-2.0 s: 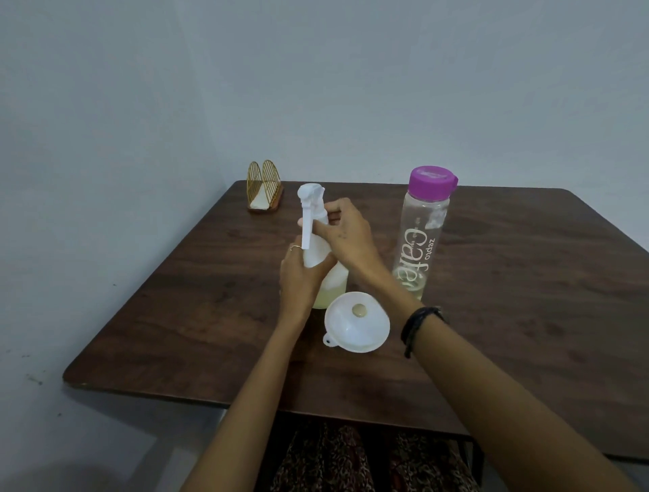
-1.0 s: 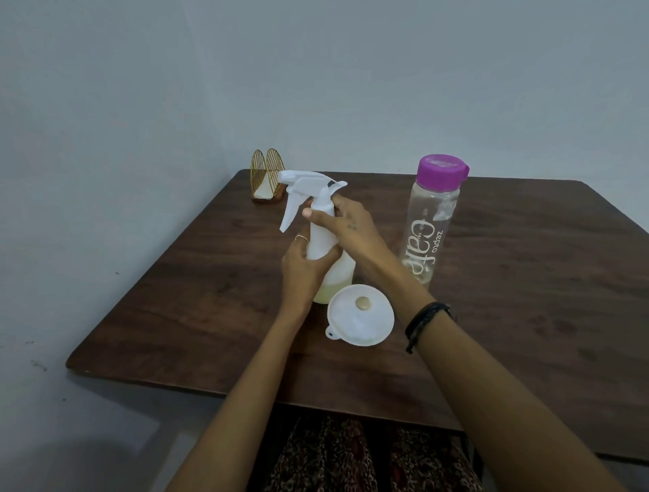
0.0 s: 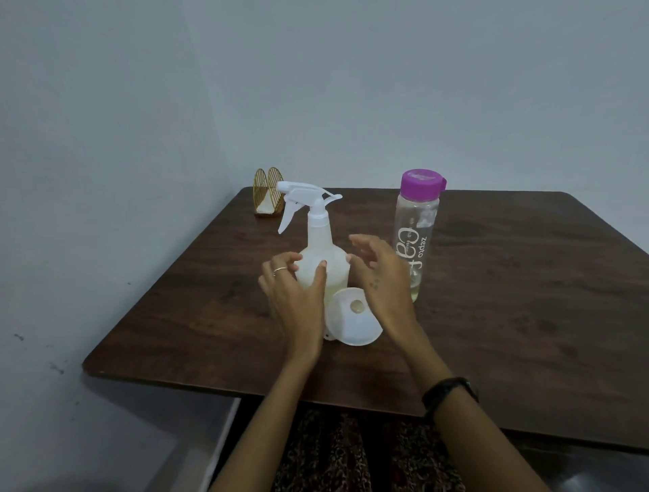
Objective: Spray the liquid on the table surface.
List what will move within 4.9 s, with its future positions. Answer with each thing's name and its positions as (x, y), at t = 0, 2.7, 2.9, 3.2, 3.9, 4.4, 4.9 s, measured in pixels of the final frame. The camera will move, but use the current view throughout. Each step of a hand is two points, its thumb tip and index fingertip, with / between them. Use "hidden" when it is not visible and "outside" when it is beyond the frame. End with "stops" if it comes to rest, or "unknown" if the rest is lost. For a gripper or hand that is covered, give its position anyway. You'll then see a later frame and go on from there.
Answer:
white plastic funnel: (354, 315) (354, 315) (354, 315) (354, 315) (398, 263) (393, 223) (373, 203)
left hand: (324, 262)/(302, 258) (374, 201)/(364, 195) (377, 225)/(378, 214) (377, 255)/(373, 236) (378, 269)/(379, 259) (390, 272)/(379, 250) (400, 250)/(380, 241)

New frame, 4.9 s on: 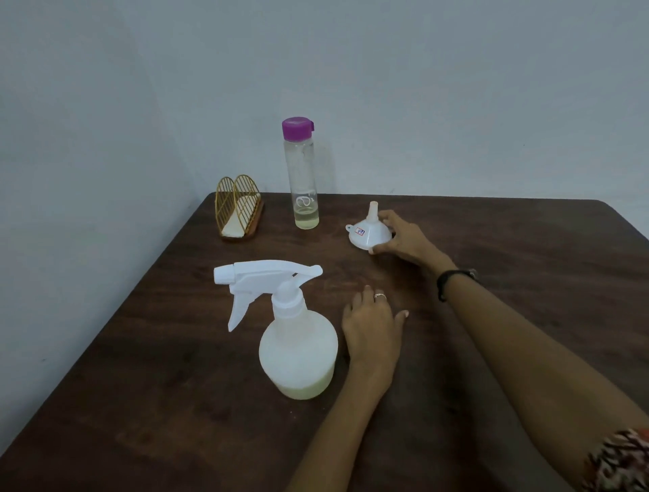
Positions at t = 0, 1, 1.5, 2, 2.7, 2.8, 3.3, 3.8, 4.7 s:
translucent spray bottle: (298, 351) (298, 351) (297, 351) (300, 345) (348, 411) (372, 440) outside outside outside
white trigger spray nozzle: (268, 279) (268, 279) (271, 274) (276, 265) (347, 316) (363, 320) (368, 387) (426, 369) (526, 400)
white plastic funnel: (369, 231) (356, 216) stops
left hand: (404, 306)/(378, 286) (400, 321)/(395, 313) (311, 364)/(266, 342) (334, 361)/(289, 305) (327, 437)/(346, 368) (324, 431)/(332, 349) (296, 380)/(249, 337) (317, 390)/(267, 338) (452, 467)/(422, 377)
right hand: (370, 252)/(374, 221) (369, 304)/(360, 271) (311, 327)/(313, 290) (269, 293)/(285, 290) (291, 367)/(289, 305) (305, 346)/(313, 318) (333, 369)/(347, 416) (390, 360)/(389, 386) (481, 376)/(475, 406)

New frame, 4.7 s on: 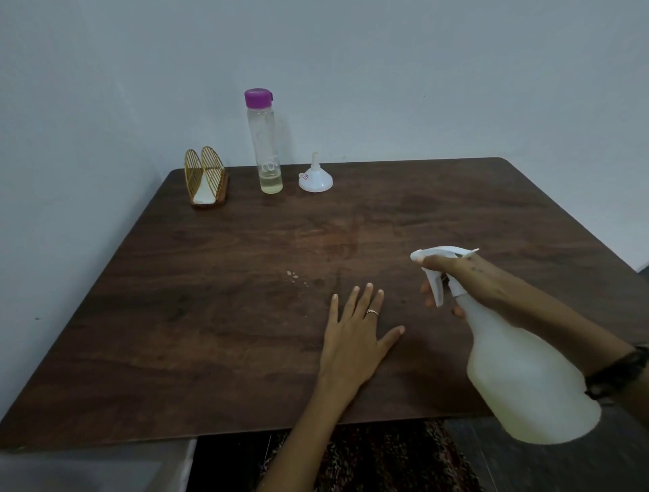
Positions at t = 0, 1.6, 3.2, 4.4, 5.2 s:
translucent spray bottle: (527, 375) (499, 343) (489, 347) (392, 199) (374, 156)
white trigger spray nozzle: (443, 258) (458, 226) (429, 238) (393, 126) (370, 99)
left hand: (404, 325)/(379, 281) (405, 326)/(380, 283) (404, 344)/(352, 280) (413, 212)/(387, 170) (389, 169)/(365, 141)
right hand: (417, 255)/(416, 283) (437, 224)/(431, 240) (406, 239)/(407, 263) (380, 181)/(383, 171) (365, 144)/(368, 133)

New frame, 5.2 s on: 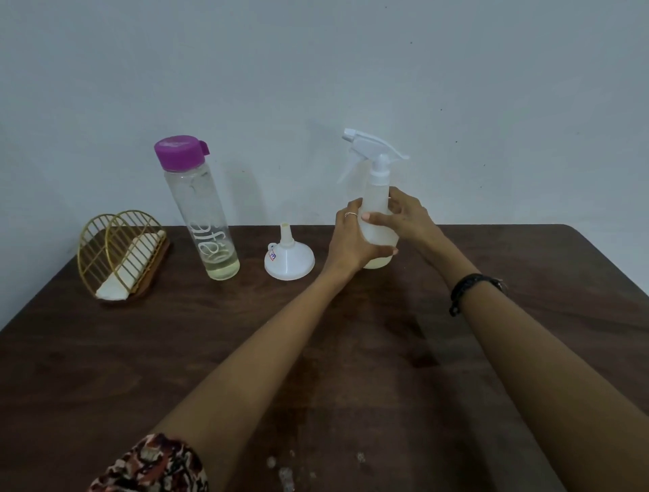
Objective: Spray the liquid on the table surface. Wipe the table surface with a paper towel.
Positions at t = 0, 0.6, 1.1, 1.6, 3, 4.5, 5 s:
white paper towel: hidden hidden hidden (99, 275) (181, 422) (68, 367) outside
left hand: (399, 250)/(364, 203) (306, 286)/(307, 269) (102, 327)/(86, 309) (107, 310)/(84, 284) (73, 455)/(65, 394) unknown
right hand: (362, 213)/(369, 192) (321, 260)/(324, 254) (103, 309)/(112, 304) (86, 293)/(106, 282) (184, 379)/(180, 398) (10, 375)/(74, 326) outside

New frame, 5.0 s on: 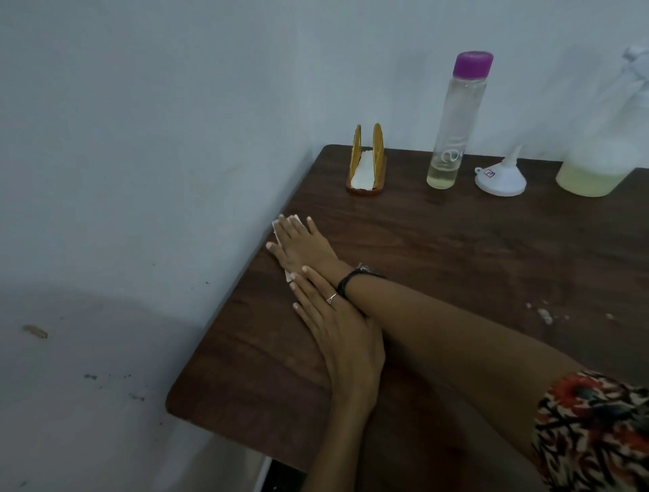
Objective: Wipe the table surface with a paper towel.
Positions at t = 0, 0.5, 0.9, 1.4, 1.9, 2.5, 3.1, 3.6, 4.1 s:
white paper towel: (290, 243) (431, 235) (614, 255) (468, 253) (559, 286) (606, 299) outside outside outside
right hand: (270, 243)/(277, 219) (413, 228)/(430, 209) (589, 245)/(615, 232) (445, 246)/(470, 226) (535, 275)/(552, 249) (579, 291)/(585, 256) outside outside outside

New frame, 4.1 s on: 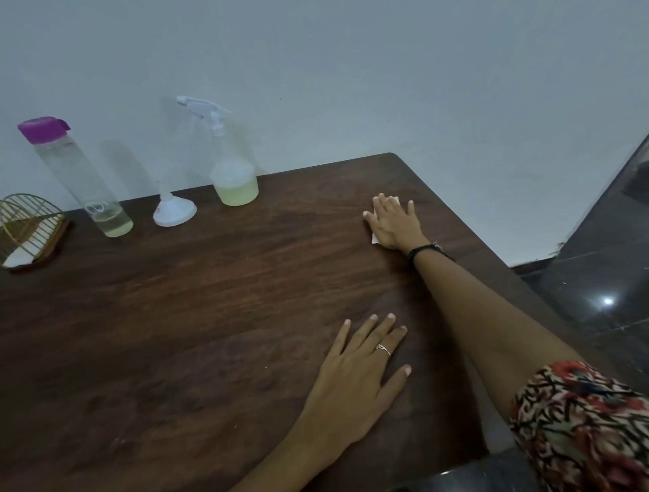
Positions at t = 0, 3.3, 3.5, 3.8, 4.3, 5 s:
white paper towel: (385, 218) hidden hidden (182, 322) (259, 294) (391, 272)

